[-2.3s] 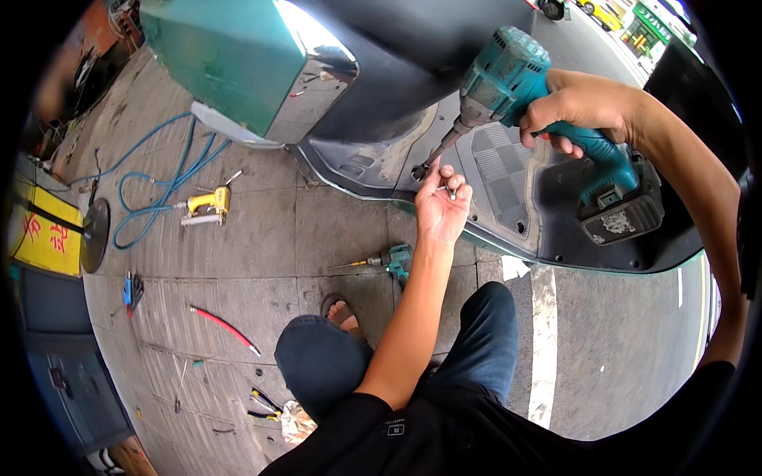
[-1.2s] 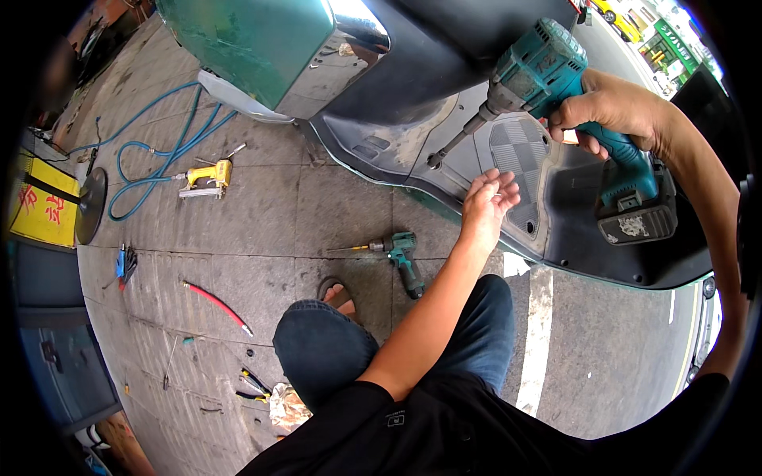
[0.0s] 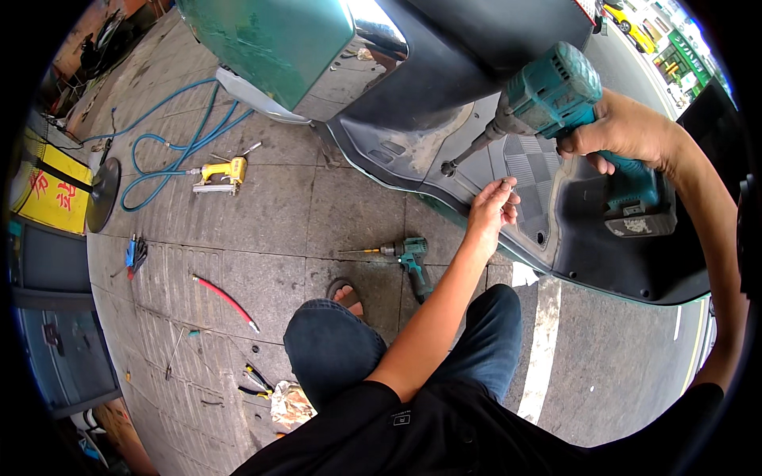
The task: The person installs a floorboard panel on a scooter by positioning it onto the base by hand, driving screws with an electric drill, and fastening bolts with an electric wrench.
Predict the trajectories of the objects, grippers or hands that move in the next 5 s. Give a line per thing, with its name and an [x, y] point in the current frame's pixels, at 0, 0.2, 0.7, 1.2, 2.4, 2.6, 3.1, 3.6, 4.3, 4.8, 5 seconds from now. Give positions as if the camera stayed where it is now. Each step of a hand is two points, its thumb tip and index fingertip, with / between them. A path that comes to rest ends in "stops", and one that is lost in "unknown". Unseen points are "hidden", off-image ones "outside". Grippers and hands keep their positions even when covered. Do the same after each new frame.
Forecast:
teal cordless impact wrench: [564, 105] [571, 103] [607, 232] [586, 332] [561, 331] [576, 337] [631, 302] [638, 255] [633, 265] [632, 202] [632, 206]
small silver bolt: hidden hidden hidden [521, 214] [519, 217] [520, 218] [531, 233] [530, 233] [530, 233] [573, 256] [571, 253]
left hand: [508, 184]/[514, 181] [508, 182]/[515, 179] [503, 171]/[513, 163] [517, 213]/[523, 212] [520, 219]/[524, 213] [522, 220]/[526, 214] [528, 229]/[532, 228] [528, 227]/[528, 226] [528, 231]/[529, 228] [500, 142]/[502, 139] [494, 163]/[501, 157]
right hand: [571, 148]/[570, 149] [580, 150]/[575, 151] [591, 256]/[582, 239] [578, 342]/[569, 328] [558, 340]/[547, 330] [569, 346]/[561, 332] [619, 322]/[618, 303] [628, 281]/[623, 273] [622, 291]/[620, 286] [625, 230]/[624, 233] [626, 236]/[624, 239]

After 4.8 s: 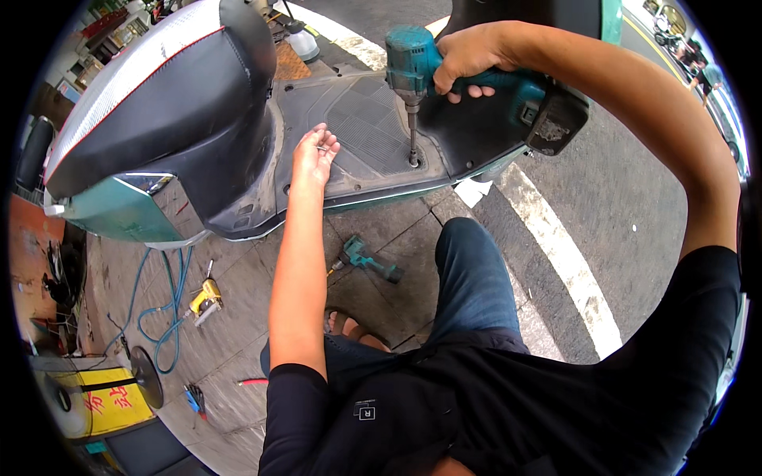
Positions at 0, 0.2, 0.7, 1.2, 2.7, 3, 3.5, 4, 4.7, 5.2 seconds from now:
teal cordless impact wrench: [423, 65] [428, 67] [430, 74] [451, 73] [441, 129] [387, 142] [343, 190] [532, 321] hidden hidden
small silver bolt: hidden hidden hidden hidden hidden hidden hidden outside [633, 442] hidden
left hand: [321, 129]/[325, 125] [333, 146]/[337, 137] [348, 151]/[355, 144] [354, 144]/[361, 139] [251, 135]/[259, 133] [244, 143]/[252, 142] [259, 267]/[266, 260] outside [620, 453]/[630, 439] [673, 225]/[673, 214]
right hand: [441, 93]/[450, 95] [447, 96]/[457, 98] [451, 103]/[461, 104] [466, 101]/[472, 94] [435, 134]/[416, 133] [382, 149]/[369, 146] [354, 206]/[343, 212] [575, 396]/[512, 355] unknown

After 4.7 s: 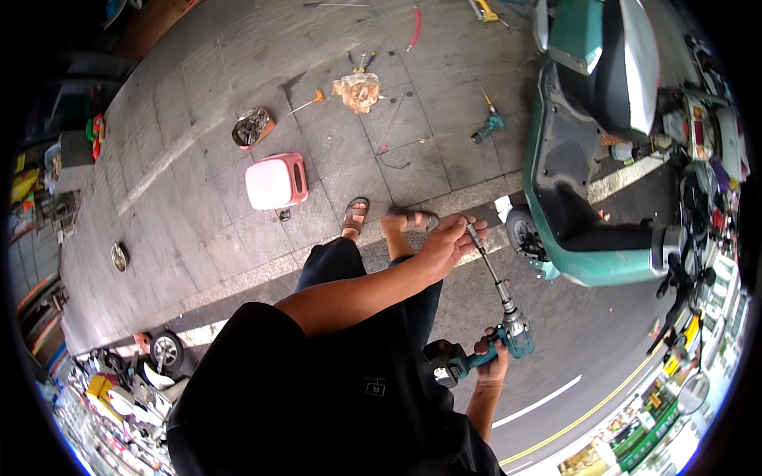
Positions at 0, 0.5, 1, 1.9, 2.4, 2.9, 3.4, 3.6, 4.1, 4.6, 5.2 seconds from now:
teal cordless impact wrench: [510, 338] [497, 397] [504, 409] [506, 336] [464, 285] [453, 274] [495, 334] [526, 360] [596, 349] [642, 299] [655, 240]
small silver bolt: [468, 224] hidden hidden [467, 313] [413, 235] [457, 260] [506, 288] [526, 300] [610, 285] [638, 248] hidden
left hand: [464, 216]/[475, 219] [500, 301]/[503, 304] [523, 325]/[525, 328] [467, 316]/[468, 308] [413, 228]/[416, 229] [387, 194]/[381, 190] [472, 290]/[471, 287] [525, 302]/[526, 299] [611, 284]/[612, 283] [637, 245]/[640, 243] [591, 192]/[595, 195]
right hand: [499, 342]/[499, 327] [490, 394]/[492, 382] [495, 406]/[502, 399] [503, 346]/[498, 335] [460, 291]/[456, 286] [449, 281]/[444, 274] [490, 343]/[487, 331] [521, 366]/[520, 354] [592, 352]/[592, 342] [637, 304]/[636, 296] [656, 253]/[652, 240]

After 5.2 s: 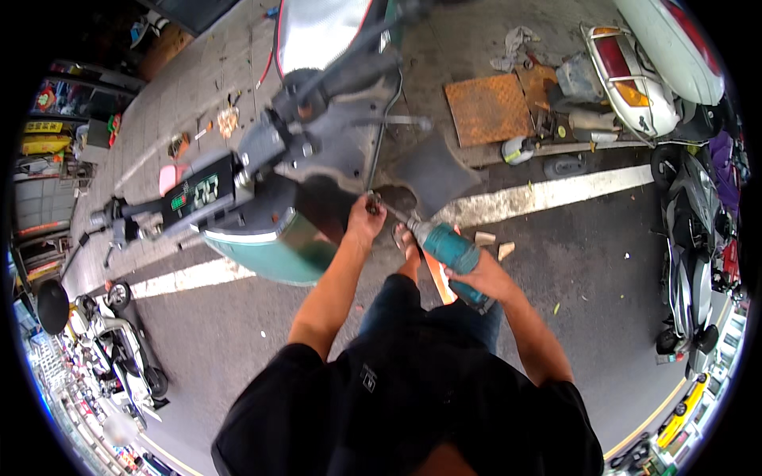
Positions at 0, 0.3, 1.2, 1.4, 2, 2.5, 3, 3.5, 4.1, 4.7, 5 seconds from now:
teal cordless impact wrench: [450, 250] [422, 200] [395, 101] [386, 107] [378, 114] [384, 129] [348, 107] stops
small silver bolt: hidden hidden [365, 117] [368, 118] [387, 83] [383, 87] [383, 89] [368, 112] [370, 112] [370, 112] hidden
left hand: [364, 190]/[369, 192] [359, 168]/[364, 170] [360, 118]/[363, 122] [362, 119]/[365, 121] [377, 122]/[371, 122] [410, 177]/[409, 175] [379, 133]/[376, 134] [371, 113]/[364, 112] [372, 114]/[366, 113] [373, 115]/[366, 112] [368, 122]/[362, 118]
right hand: [448, 273]/[449, 251] [429, 224]/[433, 202] [402, 111]/[407, 103] [396, 118]/[399, 107] [392, 123]/[392, 103] [398, 134]/[397, 119] [358, 114]/[366, 110] [365, 119]/[371, 109] stops

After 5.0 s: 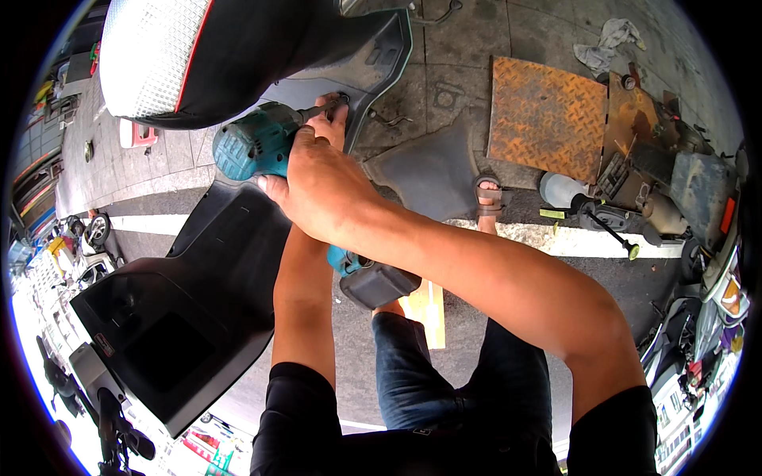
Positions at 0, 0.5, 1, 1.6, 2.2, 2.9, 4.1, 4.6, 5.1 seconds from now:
teal cordless impact wrench: [262, 143] [285, 119] [285, 130] [294, 119] [297, 127] [445, 175] [423, 259] [310, 259] [271, 264]
small silver bolt: hidden hidden hidden hidden hidden [354, 113] [327, 208] [319, 190] [314, 195]
left hand: [353, 107]/[344, 98] [336, 128]/[352, 131] [360, 205]/[369, 199] [333, 189]/[342, 176] [307, 125]/[323, 110] [360, 114]/[368, 108] [319, 210]/[326, 205] [313, 193]/[318, 191] [310, 208]/[314, 202]
right hand: [282, 174]/[320, 131] [289, 158]/[330, 122] [296, 165]/[331, 133] [300, 158]/[340, 123] [309, 154]/[347, 135] [455, 218]/[442, 152] [416, 294]/[412, 271] [318, 283]/[333, 251] [285, 283]/[303, 241]

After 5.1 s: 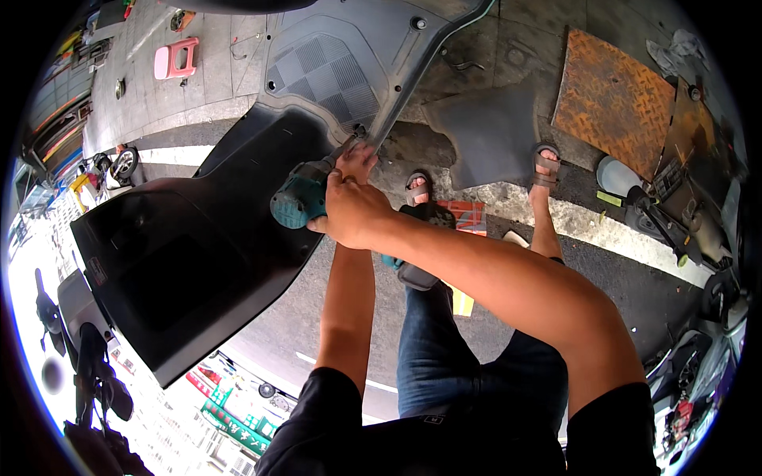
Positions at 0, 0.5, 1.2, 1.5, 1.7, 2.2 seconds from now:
teal cordless impact wrench: [302, 198] [291, 180] [294, 183] [299, 187] [301, 198] [394, 261]
small silver bolt: [360, 131] [369, 125] hidden hidden hidden [384, 134]
left hand: [353, 144]/[357, 139] [263, 205]/[292, 176] [275, 204]/[309, 174] [276, 203]/[307, 171] [287, 182]/[314, 160] [360, 197]/[388, 207]
right hand: [317, 222]/[344, 177] [297, 206]/[334, 162] [309, 211]/[338, 168] [314, 215]/[339, 170] [322, 223]/[339, 178] [414, 268]/[419, 236]

